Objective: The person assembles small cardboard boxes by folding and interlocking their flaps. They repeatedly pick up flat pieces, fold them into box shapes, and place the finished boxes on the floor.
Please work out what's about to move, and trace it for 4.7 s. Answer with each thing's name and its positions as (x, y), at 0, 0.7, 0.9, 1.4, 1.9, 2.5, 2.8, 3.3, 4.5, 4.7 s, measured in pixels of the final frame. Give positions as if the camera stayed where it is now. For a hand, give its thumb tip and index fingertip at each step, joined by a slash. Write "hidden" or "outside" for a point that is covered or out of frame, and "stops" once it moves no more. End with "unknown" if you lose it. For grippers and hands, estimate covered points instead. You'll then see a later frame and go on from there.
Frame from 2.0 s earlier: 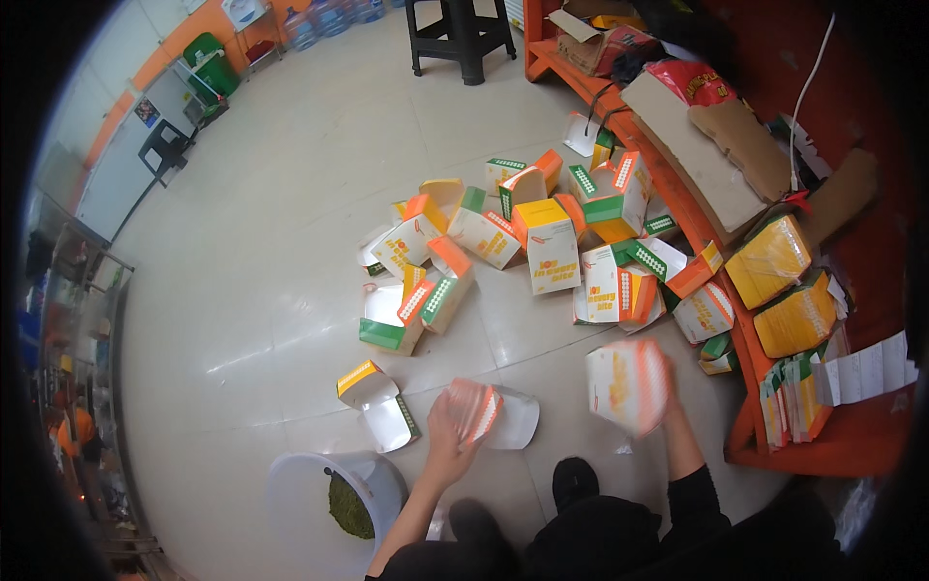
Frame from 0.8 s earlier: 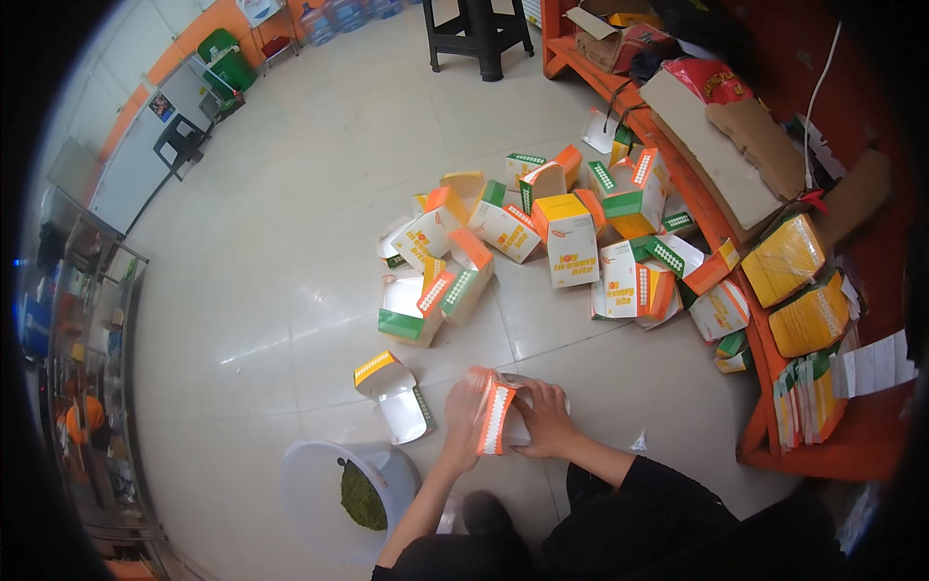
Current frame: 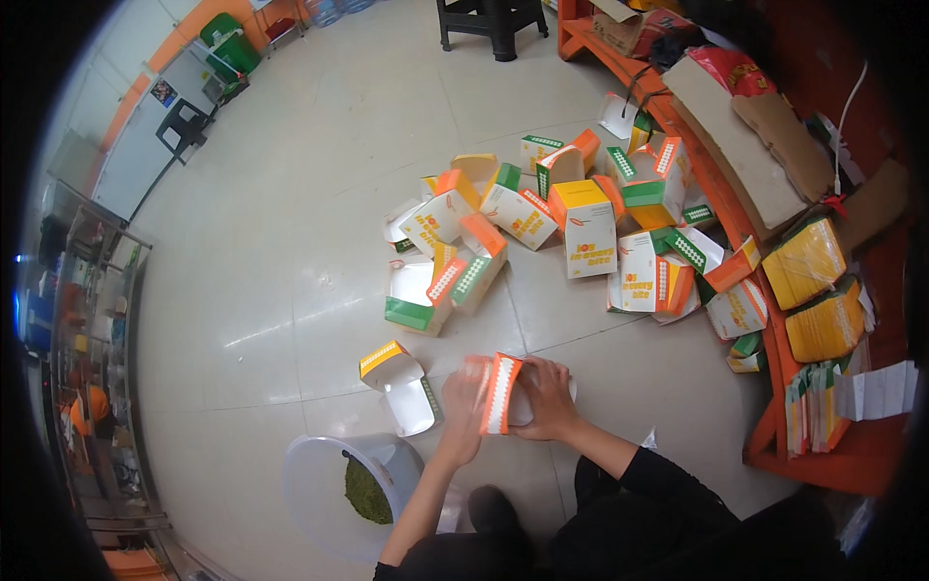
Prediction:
stack of nested open cardboard boxes: (479, 389) (496, 387) (514, 394) (516, 391) (522, 393) (487, 391) (488, 393) (479, 383) (499, 390) (503, 391)
printed cardboard food box: (634, 273) (634, 273) (634, 273) (634, 273) (628, 274) (558, 339) (559, 328) (510, 384) (525, 402) (526, 404)
left hand: (487, 404)/(477, 372) (527, 437)/(477, 366) (512, 434)/(480, 364) (475, 400)/(481, 361) (481, 403)/(482, 365) (447, 401)/(444, 362) (449, 403)/(445, 364) (470, 396)/(473, 364) (518, 449)/(472, 367) (522, 445)/(487, 369)
right hand: (508, 423)/(514, 367) (507, 434)/(510, 371) (548, 396)/(538, 363) (511, 372)/(506, 358) (628, 301)/(656, 279) (569, 315)/(556, 292) (566, 317)/(561, 309) (525, 373)/(529, 371) (548, 409)/(538, 387) (555, 374)/(545, 368)

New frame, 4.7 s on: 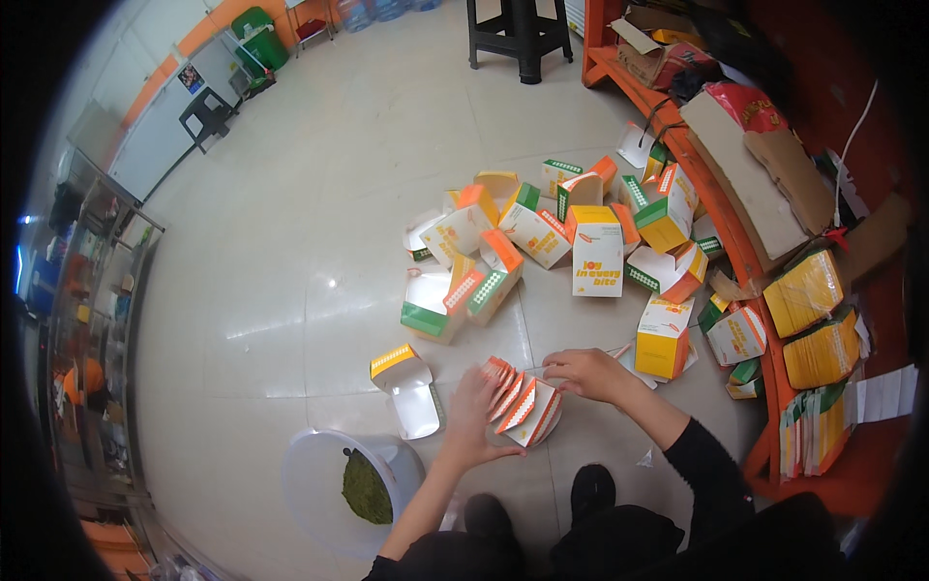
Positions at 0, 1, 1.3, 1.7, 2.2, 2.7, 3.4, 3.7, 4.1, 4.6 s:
stack of nested open cardboard boxes: (511, 399) (521, 402) (515, 401) (510, 400) (523, 404) (518, 403) (489, 385) (495, 387) (511, 393) (515, 401)
printed cardboard food box: (662, 336) (662, 336) (662, 336) (662, 336) (658, 332) (628, 352) (549, 406) (508, 415) (534, 413) (540, 416)
left hand: (525, 454)/(497, 377) (505, 414)/(498, 378) (495, 411)/(490, 376) (491, 414)/(496, 387) (492, 415)/(496, 385) (486, 412)/(484, 379) (474, 397)/(467, 366) (493, 400)/(494, 371) (501, 411)/(499, 377) (523, 448)/(500, 377)
right hand: (561, 388)/(552, 381) (538, 395)/(526, 380) (509, 390)/(517, 365) (498, 441)/(523, 376) (650, 358)/(684, 331) (644, 338)/(655, 315) (555, 427)/(544, 412) (546, 427)/(537, 426) (515, 430)/(505, 403) (499, 421)/(491, 392)

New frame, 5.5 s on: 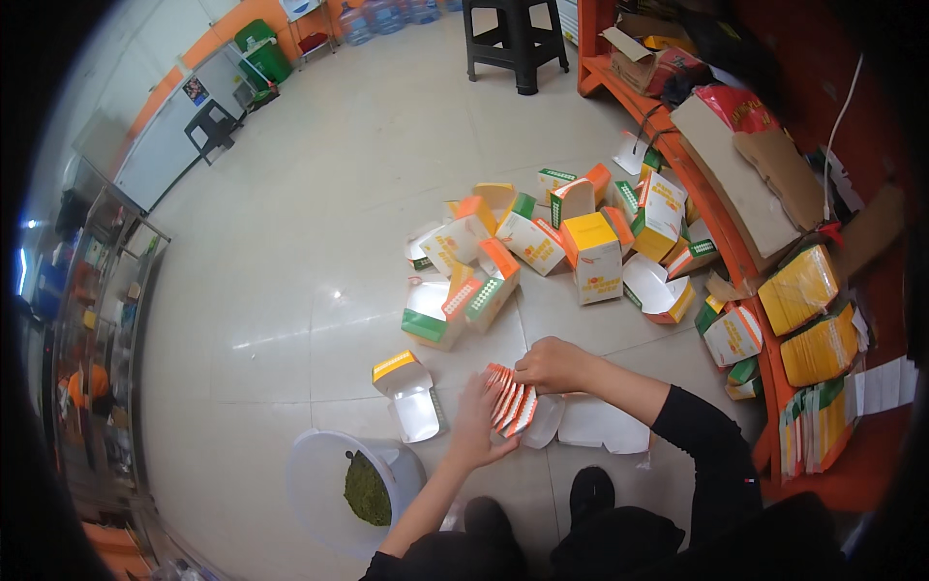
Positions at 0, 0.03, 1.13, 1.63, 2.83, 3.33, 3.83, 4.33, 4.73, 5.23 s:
stack of nested open cardboard boxes: (521, 407) (521, 400) (506, 393) (502, 391) (531, 422) stops
printed cardboard food box: (604, 424) (604, 424) (552, 394) (539, 385) (572, 361) (554, 397) (531, 385) (534, 413) (549, 395) (550, 436)
left hand: (514, 430)/(498, 381) (511, 425)/(499, 380) (500, 416)/(492, 379) (502, 416)/(489, 378) (532, 398)/(526, 363) (514, 389)/(507, 366) (511, 390)/(504, 373) (493, 389)/(494, 375) (501, 392)/(500, 372) (519, 398)/(509, 370)
right hand: (529, 383)/(524, 375) (524, 381)/(520, 373) (548, 448)/(555, 382) (521, 444)/(529, 379) (554, 363)/(555, 340) (533, 375)/(536, 357) (526, 375)/(522, 374) (524, 397)/(512, 391) (526, 382)/(524, 369) (539, 401)/(542, 379)

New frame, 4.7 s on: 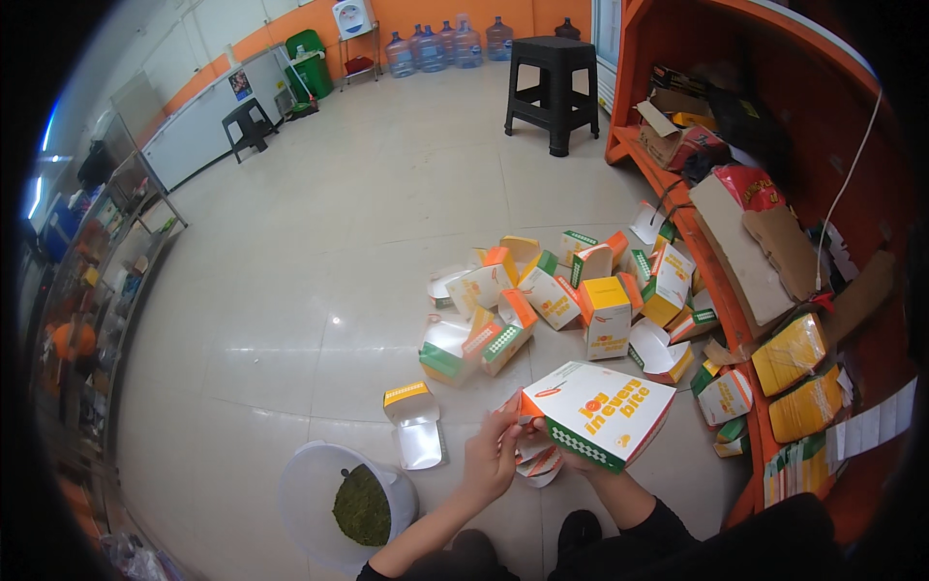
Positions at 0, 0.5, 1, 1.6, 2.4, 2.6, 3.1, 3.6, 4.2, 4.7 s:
stack of nested open cardboard boxes: (539, 462) (539, 462) (539, 462) (539, 462) (539, 462) (534, 446) (515, 433) (525, 444) (536, 451) (527, 451)
printed cardboard food box: (595, 414) (593, 448) (550, 413) (542, 474) (640, 422) (635, 436) (528, 440) (542, 447) hidden hidden
printed cardboard food box: (724, 397) (724, 397) (724, 397) (724, 397) (724, 397) (724, 397) (724, 397) (724, 397) (719, 391) (552, 408)
left hand: (517, 431)/(519, 413) (532, 438)/(528, 411) (510, 435)/(501, 431) (499, 444)/(514, 396) (549, 502)/(507, 391) (531, 479)/(526, 419) (507, 442)/(506, 413) (527, 464)/(526, 426) (504, 459)/(522, 425) (492, 456)/(509, 423)
right hand: (538, 425)/(537, 414) (549, 443)/(553, 424) (540, 460)/(548, 430) (594, 383)/(543, 391) (598, 464)/(635, 401) (604, 467)/(638, 422) (512, 470)/(537, 420) (511, 476)/(534, 427) (711, 417)/(734, 393) (631, 445)/(652, 398)

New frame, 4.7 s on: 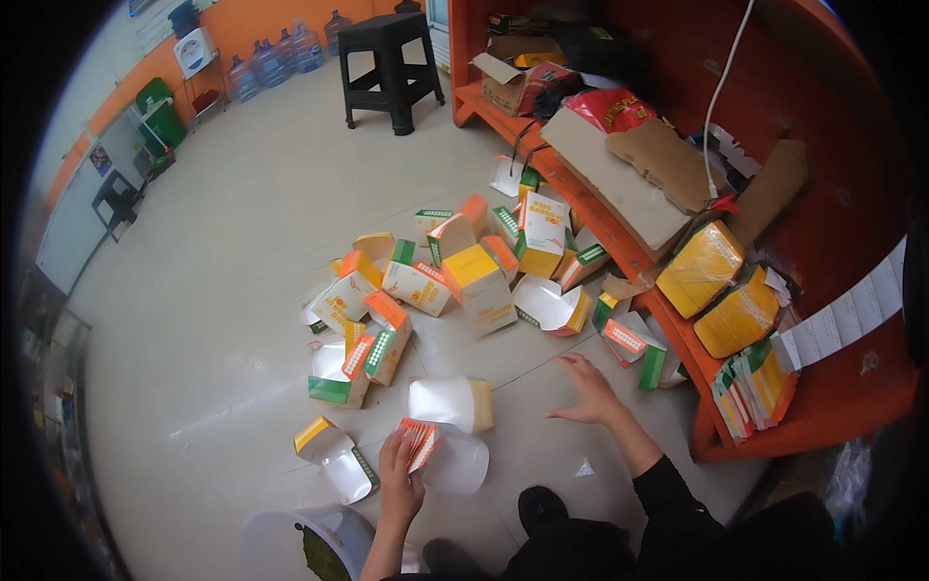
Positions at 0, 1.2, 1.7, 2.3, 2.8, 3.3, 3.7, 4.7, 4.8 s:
stack of nested open cardboard boxes: (443, 455) (389, 449) (392, 446) (424, 451) (434, 456) (427, 455) (434, 457) (398, 450) (402, 449)
printed cardboard food box: (450, 404) (426, 457) (427, 443) (436, 455) hidden hidden hidden hidden hidden
printed cardboard food box: (640, 352) (640, 352) (640, 352) (640, 352) (640, 352) (640, 352) (640, 352) (429, 461) (437, 456)
left hand: (412, 470)/(411, 435) (400, 463)/(377, 436) (403, 464)/(380, 432) (435, 480)/(400, 437) (414, 461)/(412, 432) (408, 468)/(412, 442) (400, 469)/(405, 440) (395, 456)/(383, 429) (403, 459)/(395, 431)
right hand: (551, 412)/(557, 358) (448, 488)/(439, 432) (411, 479)/(419, 414) (451, 461)/(441, 430) (442, 433)/(435, 424) (430, 494)/(442, 427) (510, 421)/(523, 374) (425, 438)/(418, 423) (428, 442)/(424, 414)

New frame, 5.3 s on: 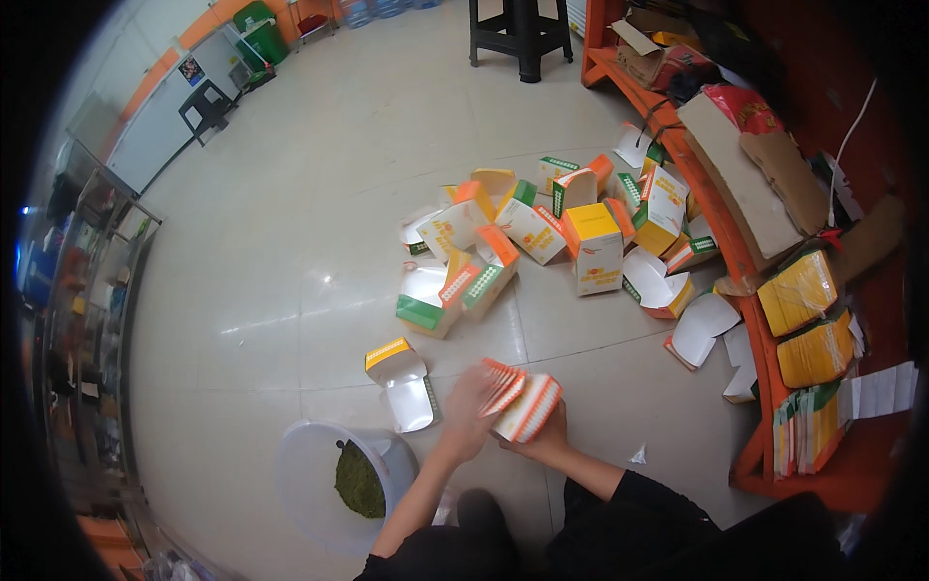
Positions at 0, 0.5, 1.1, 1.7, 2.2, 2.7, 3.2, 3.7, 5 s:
stack of nested open cardboard boxes: (502, 389) (514, 403) (519, 409) (520, 408) (525, 414) (522, 408) (521, 395) (521, 396) (529, 411)
printed cardboard food box: (703, 330) (703, 330) (703, 330) (694, 338) (651, 381) (576, 432) (542, 432) (544, 418) hidden
left hand: (503, 407)/(497, 376) (526, 450)/(505, 387) (494, 410)/(505, 385) (491, 415)/(503, 391) (491, 416)/(514, 394) (495, 423)/(525, 405) (502, 420)/(530, 406) (499, 420)/(534, 405) (528, 445)/(535, 411)
right hand: (493, 433)/(511, 390) (539, 433)/(540, 398) (548, 381)/(548, 367) (706, 296)/(708, 272) (640, 401)/(639, 373) (553, 402)/(566, 375) (547, 402)/(553, 393) (535, 403)/(543, 391) (564, 401)/(548, 382)

